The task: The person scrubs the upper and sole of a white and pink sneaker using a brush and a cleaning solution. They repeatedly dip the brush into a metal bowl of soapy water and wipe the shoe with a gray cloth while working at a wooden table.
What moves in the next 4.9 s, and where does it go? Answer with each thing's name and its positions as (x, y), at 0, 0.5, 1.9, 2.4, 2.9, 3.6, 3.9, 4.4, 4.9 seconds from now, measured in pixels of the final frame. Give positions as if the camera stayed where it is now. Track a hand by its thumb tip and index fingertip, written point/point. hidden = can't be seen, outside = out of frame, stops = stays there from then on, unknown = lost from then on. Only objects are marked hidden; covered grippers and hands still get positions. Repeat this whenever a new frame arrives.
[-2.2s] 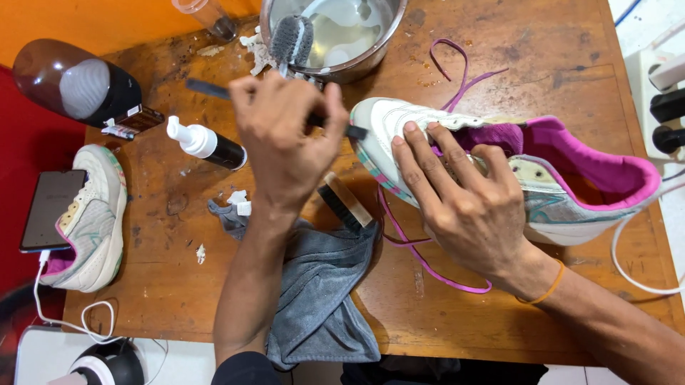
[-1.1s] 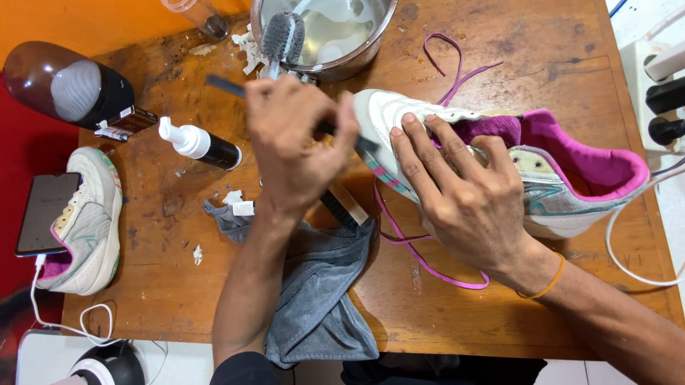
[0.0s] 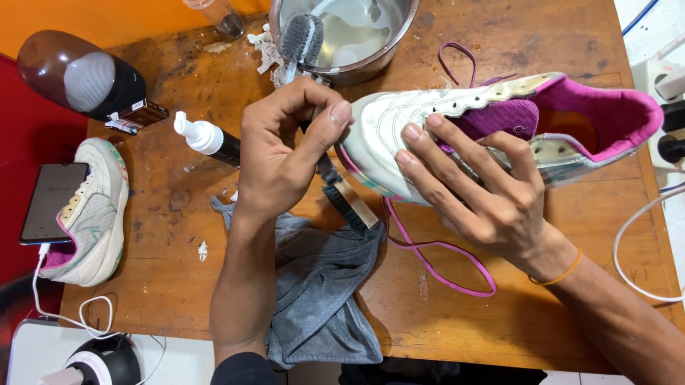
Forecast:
white and pink sneaker: (492, 137) (479, 145) (453, 164) (478, 142) (528, 139) (530, 177) (552, 160) (473, 170) (462, 135)
thin straight black brush: (316, 150) hidden hidden hidden hidden hidden hidden (259, 226) (330, 91)
gray cloth: hidden hidden hidden hidden (432, 359) (432, 368) outside (218, 277) (251, 278)
left hand: (345, 107)/(346, 126) (331, 130)/(335, 144) (332, 132)/(339, 145) (334, 121)/(337, 113) outside/(432, 357) outside outside (285, 232)/(275, 196) (322, 119)/(332, 86)
right hand: (421, 166)/(397, 152) (420, 187)/(388, 193) (411, 208)/(416, 165) (459, 190)/(505, 100) (494, 166)/(553, 78) (510, 160)/(519, 123) (514, 153)/(540, 102) (451, 208)/(436, 135) (456, 165)/(425, 88)

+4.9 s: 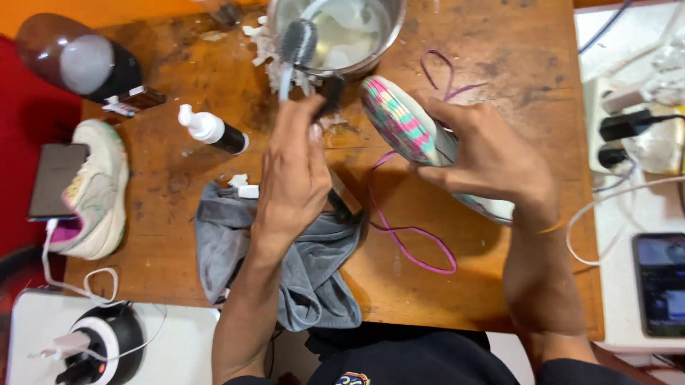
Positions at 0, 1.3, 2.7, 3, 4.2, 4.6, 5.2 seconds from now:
white and pink sneaker: (428, 144) (444, 177) (403, 197) (363, 203) (361, 173) stops
thin straight black brush: (324, 107) (341, 52) hidden hidden (241, 194) (228, 193) (224, 187)
left hand: (318, 130)/(326, 102) (332, 68)/(339, 50) unknown
right hand: (422, 168)/(401, 104) (452, 205)/(407, 164) (418, 223)/(370, 185) (369, 234)/(335, 195) (351, 209)/(328, 147) (349, 205)/(330, 145) (346, 202)/(330, 148)

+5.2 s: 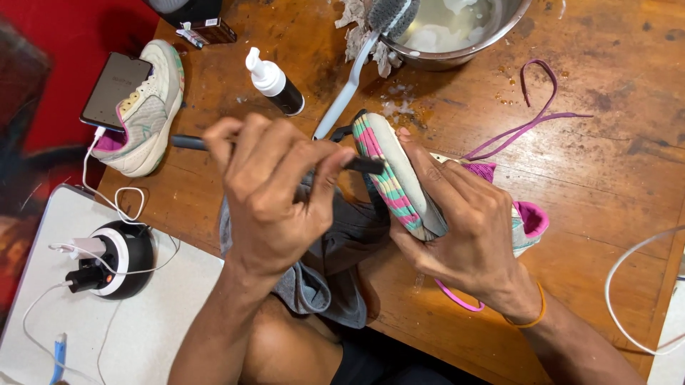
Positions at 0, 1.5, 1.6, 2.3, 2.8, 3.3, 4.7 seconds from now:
white and pink sneaker: (433, 188) (437, 189) (434, 189) (425, 185) (417, 185) (415, 189) (408, 186)
thin straight black brush: (278, 154) (327, 181) (303, 161) (299, 165) (272, 147) (286, 158) (298, 176)
left hand: (362, 160)/(340, 163) (398, 196)/(373, 202) (379, 179)/(353, 186) (379, 176)/(350, 185) (354, 153)/(333, 165) (366, 170)/(340, 173) (373, 187)/(349, 189)
right hand: (402, 210)/(408, 145) (402, 220)/(409, 144) (405, 216)/(409, 142) (399, 217)/(404, 146) (396, 217)/(399, 147) (393, 217)/(388, 147) (400, 220)/(389, 147)

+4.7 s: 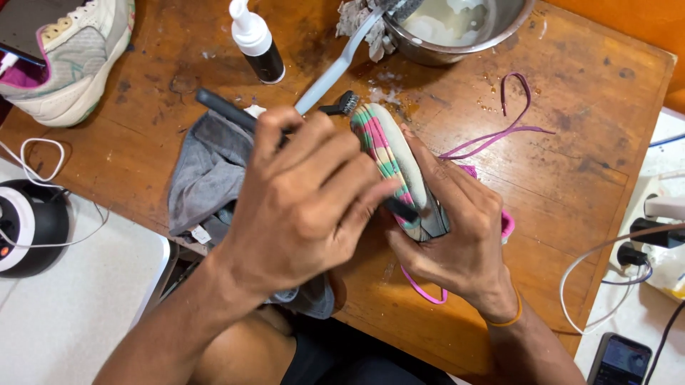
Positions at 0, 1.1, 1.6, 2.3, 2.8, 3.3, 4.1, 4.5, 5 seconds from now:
white and pink sneaker: (420, 182) (425, 191) (424, 195) (429, 209) (427, 200) (428, 211) (420, 215) stops
thin straight black brush: (307, 155) (278, 128) (302, 156) (309, 172) (307, 157) (302, 160) (285, 171) (304, 183) (270, 158)
left hand: (396, 178)/(361, 177) (366, 142)/(332, 150) (398, 170)/(356, 179) (396, 187)/(361, 190) (388, 176)/(354, 178) (384, 167)/(355, 174) (372, 174)/(340, 175) (391, 196)/(352, 200) (372, 171)/(333, 176)
right hand: (402, 216)/(408, 137) (390, 215)/(407, 144) (395, 222)/(403, 141) (388, 239)/(413, 143) (392, 226)/(420, 141) (393, 232)/(413, 148) (387, 235)/(406, 154) stops

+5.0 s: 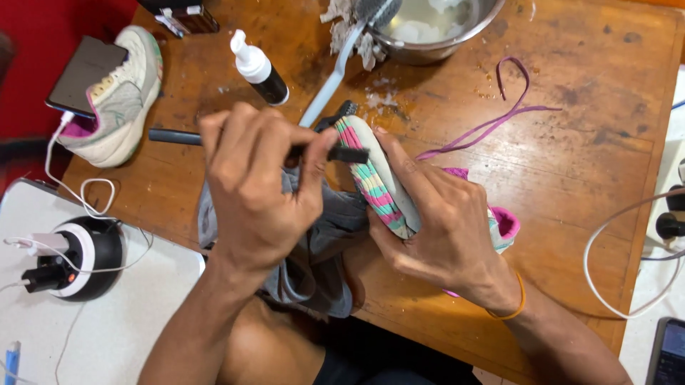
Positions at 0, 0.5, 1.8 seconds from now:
thin straight black brush: (259, 145) (293, 168) (259, 148)
left hand: (347, 145)/(318, 157) (369, 172)/(338, 181) (326, 138)/(306, 149)
right hand: (384, 211)/(385, 131) (385, 216)/(384, 129) (380, 208)/(370, 137)

